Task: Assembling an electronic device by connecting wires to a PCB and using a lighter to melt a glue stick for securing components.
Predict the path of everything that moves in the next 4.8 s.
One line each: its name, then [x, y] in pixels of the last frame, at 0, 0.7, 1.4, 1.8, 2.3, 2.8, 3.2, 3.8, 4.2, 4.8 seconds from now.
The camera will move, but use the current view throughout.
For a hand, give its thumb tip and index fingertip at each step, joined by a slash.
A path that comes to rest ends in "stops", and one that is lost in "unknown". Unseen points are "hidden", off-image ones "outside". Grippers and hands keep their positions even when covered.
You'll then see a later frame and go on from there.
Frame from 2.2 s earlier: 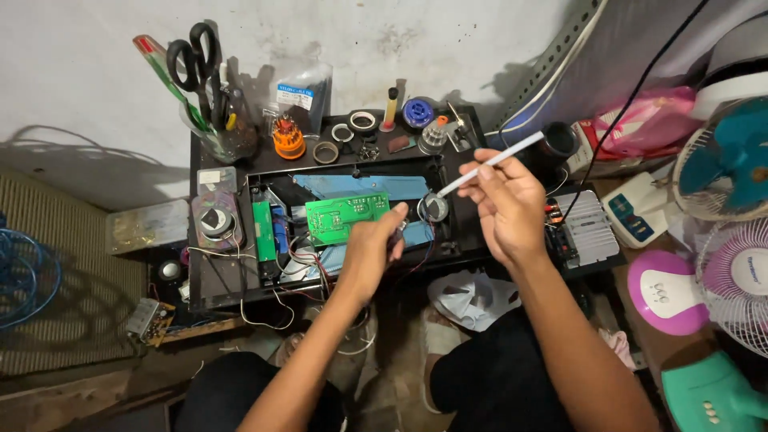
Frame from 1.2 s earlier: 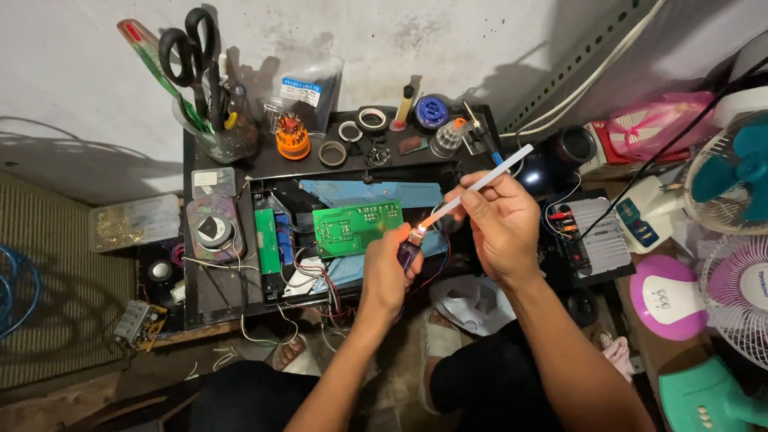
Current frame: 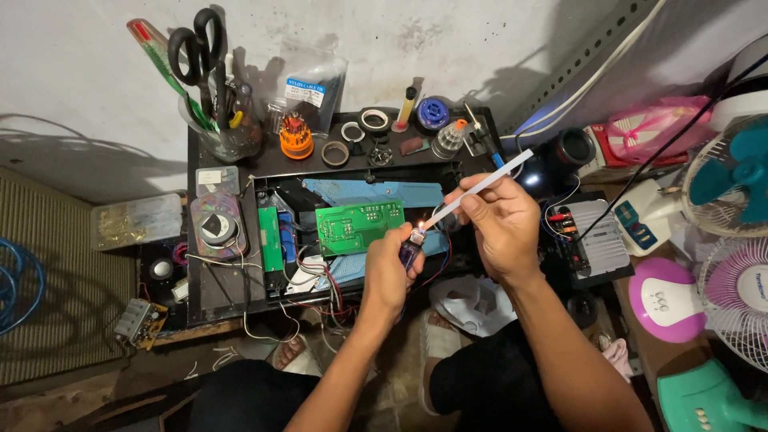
white glue stick: [478, 188] [480, 188] [499, 162] [467, 153] [458, 161] [450, 164] [450, 165] [455, 161] [472, 149] [481, 144]
purple lighter: [410, 251] [411, 250] [443, 253] [449, 250] [446, 243] stops
left hand: [408, 224]/[422, 269] [408, 226]/[422, 271] [445, 240]/[441, 226] [462, 247]/[443, 208] [459, 235]/[440, 204] stops
right hand: [465, 194]/[464, 182] [467, 193]/[465, 183] [492, 162]/[494, 160] [453, 160]/[460, 157] [445, 170]/[453, 163] [437, 175]/[444, 166] [437, 176]/[445, 168] [444, 171]/[451, 163] [462, 152]/[468, 148] [476, 142]/[478, 146]

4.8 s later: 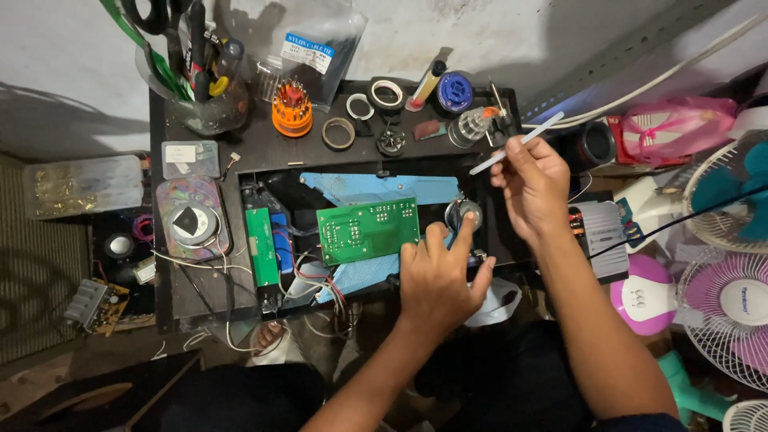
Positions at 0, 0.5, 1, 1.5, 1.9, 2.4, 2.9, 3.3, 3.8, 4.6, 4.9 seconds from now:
white glue stick: [516, 143] [517, 143] [516, 145] [540, 143] [602, 180] [535, 242] [528, 250] [525, 243] hidden hidden hidden
purple lighter: [475, 259] [477, 261] [446, 211] [416, 201] [386, 191] [331, 209] [313, 207] [217, 216] [189, 232] [153, 236] [196, 230]
left hand: [492, 255]/[470, 215] [498, 258]/[473, 214] [472, 204]/[435, 215] [454, 182]/[434, 195] [368, 196]/[372, 218] [320, 210]/[355, 226] [297, 198]/[327, 226] [266, 207]/[230, 225] [228, 220]/[174, 216] [185, 219]/[143, 228] [221, 225]/[201, 229]
right hand: [512, 141]/[511, 144] [512, 140]/[512, 144] [513, 140]/[510, 145] [538, 139]/[533, 144] [578, 170]/[591, 168] [541, 246]/[531, 242] [536, 255]/[529, 248] [535, 256]/[523, 242] [487, 207]/[492, 186] [471, 211]/[475, 199] [470, 210]/[472, 199]

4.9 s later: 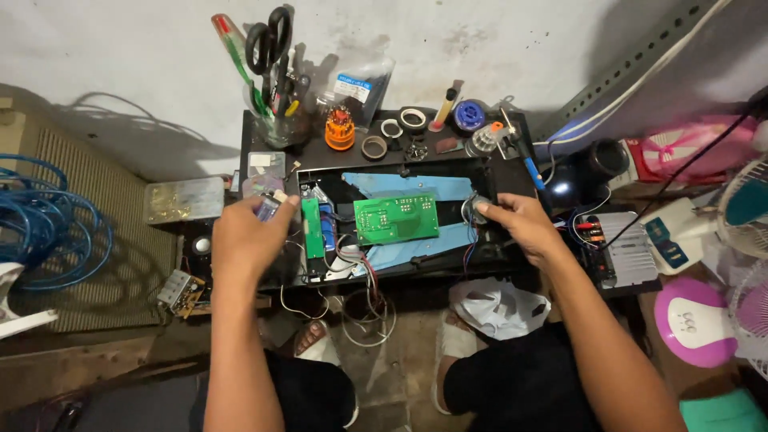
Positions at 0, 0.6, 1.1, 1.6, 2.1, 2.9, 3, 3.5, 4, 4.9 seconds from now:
purple lighter: [269, 208] [294, 215] [276, 217] [272, 213] [270, 209] stops
small round speaker with red and blue wires: [475, 210] [482, 205] [491, 202] [493, 202] [497, 200] stops
left hand: [286, 202]/[271, 209] [318, 219]/[302, 230] [312, 212]/[264, 248] [308, 210]/[266, 246] [303, 200]/[264, 242] stops
right hand: [483, 206]/[487, 201] [486, 203]/[490, 188] [499, 206]/[512, 182] [500, 209]/[511, 180] [502, 209]/[510, 186] [504, 212]/[517, 183] stops

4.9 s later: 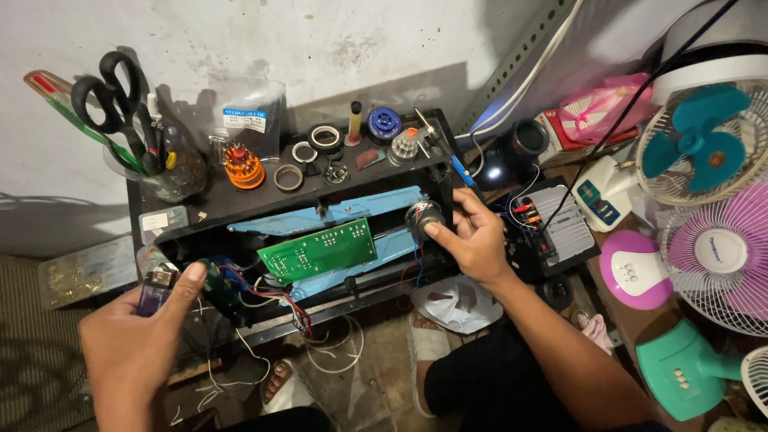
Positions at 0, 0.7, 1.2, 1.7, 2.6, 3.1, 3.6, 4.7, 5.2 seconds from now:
purple lighter: [156, 292] [200, 261] [210, 250] [208, 254] [201, 261] [204, 266] stops
black device casing with green circuit board: [317, 254] [326, 242] [327, 243] [330, 245] [329, 252] [328, 257] stops
small round speaker with red and blue wires: [425, 220] [415, 219] [414, 222] [417, 226] [413, 229] [415, 239] [418, 241] [418, 242] [415, 236]
left hand: [199, 266]/[151, 334] [240, 246]/[204, 247] [242, 240]/[207, 235] [237, 245]/[206, 245] [231, 255]/[202, 257] [229, 263]/[202, 264] [226, 264]/[201, 269] [228, 268]/[201, 270] [229, 270]/[204, 273]
right hand: [430, 227]/[436, 195] [420, 213]/[426, 196] [416, 215]/[423, 204] [419, 215]/[430, 206] [418, 220]/[427, 219] [414, 227]/[421, 223] [426, 235]/[430, 208] [421, 252]/[419, 221] [422, 230]/[440, 201]

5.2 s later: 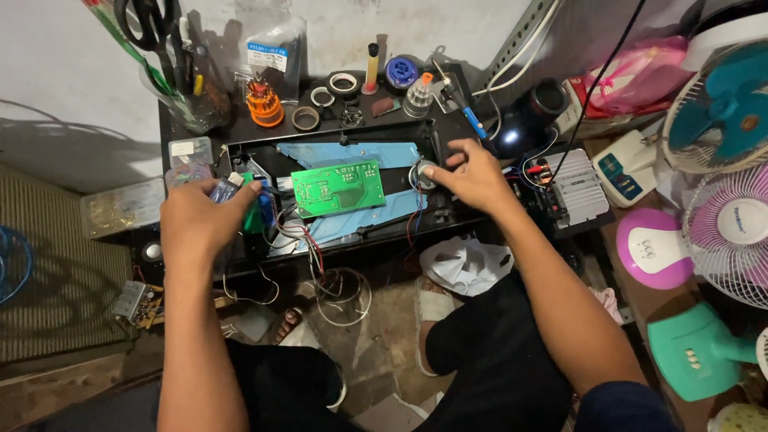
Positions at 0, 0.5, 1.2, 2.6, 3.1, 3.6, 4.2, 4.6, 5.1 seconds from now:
purple lighter: [226, 190] [227, 188] [147, 176] [128, 196] [125, 176] [329, 235] [320, 238] [356, 200] [413, 206]
small round speaker with white wires: hidden hidden hidden [180, 181] [285, 160] [405, 155] [415, 147] [409, 248] [403, 338]
left hand: [246, 190]/[225, 194] [246, 187]/[225, 189] [191, 163]/[188, 185] [171, 201]/[155, 206] [155, 168]/[150, 184] [353, 256]/[353, 233] [333, 257]/[333, 242] [377, 215]/[363, 205] [417, 217]/[407, 216]
right hand: [431, 174]/[452, 149] [427, 172]/[440, 164] [426, 163]/[445, 153] [178, 200]/[183, 162] [304, 165]/[278, 138] [405, 174]/[412, 136] [413, 164]/[422, 130] [418, 264]/[400, 230] [417, 347]/[390, 330]

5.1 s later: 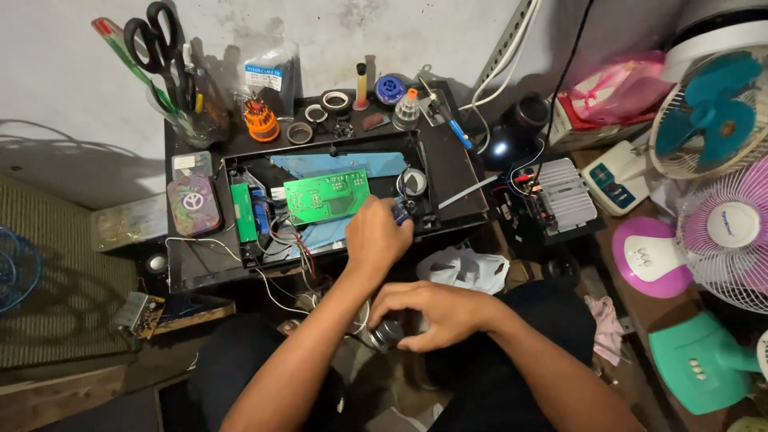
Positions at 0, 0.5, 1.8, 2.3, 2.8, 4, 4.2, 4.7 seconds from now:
purple lighter: [400, 212] [374, 198] [244, 125] [243, 133] [293, 167] [299, 203] stops
small round speaker with white wires: [385, 335] [384, 329] [368, 321] [368, 320] [370, 307] [385, 187] stops
left hand: [403, 222]/[394, 222] [390, 211]/[380, 202] [250, 144]/[250, 132] [253, 144]/[250, 136] [306, 180]/[303, 166] [309, 221]/[300, 178] stops
right hand: [398, 344]/[372, 327] [397, 341]/[371, 320] [382, 333]/[354, 310] [381, 332]/[355, 306] [382, 320]/[358, 295] [390, 200]/[383, 168] [390, 198]/[383, 165] [383, 196]/[378, 166]

